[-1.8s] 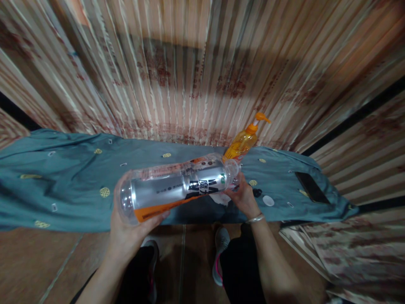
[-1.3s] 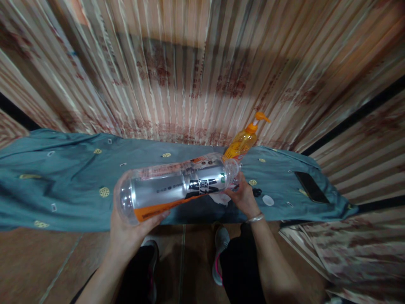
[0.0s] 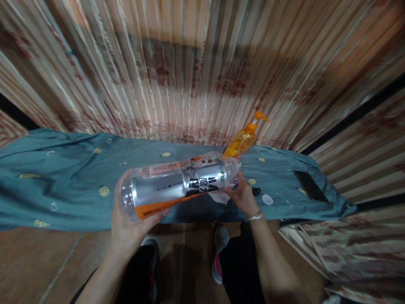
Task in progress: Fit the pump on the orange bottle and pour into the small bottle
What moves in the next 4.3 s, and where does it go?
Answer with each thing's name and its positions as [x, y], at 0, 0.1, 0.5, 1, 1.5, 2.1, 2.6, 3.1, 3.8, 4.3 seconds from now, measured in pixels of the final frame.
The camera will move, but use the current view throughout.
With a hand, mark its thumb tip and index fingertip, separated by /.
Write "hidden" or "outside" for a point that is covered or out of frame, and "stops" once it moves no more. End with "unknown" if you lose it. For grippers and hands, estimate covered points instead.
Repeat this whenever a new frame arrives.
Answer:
large clear plastic bottle with silver and orange label: [177, 185] [177, 185] [177, 185] [176, 185] [178, 179] [177, 173] [175, 174] [174, 182] stops
left hand: [169, 204]/[135, 171] [169, 204]/[135, 171] [169, 203]/[135, 171] [168, 204]/[136, 172] [169, 201]/[135, 168] [166, 193]/[144, 167] [166, 192]/[148, 172] [161, 195]/[136, 167] [160, 199]/[131, 170] [161, 195]/[134, 168]

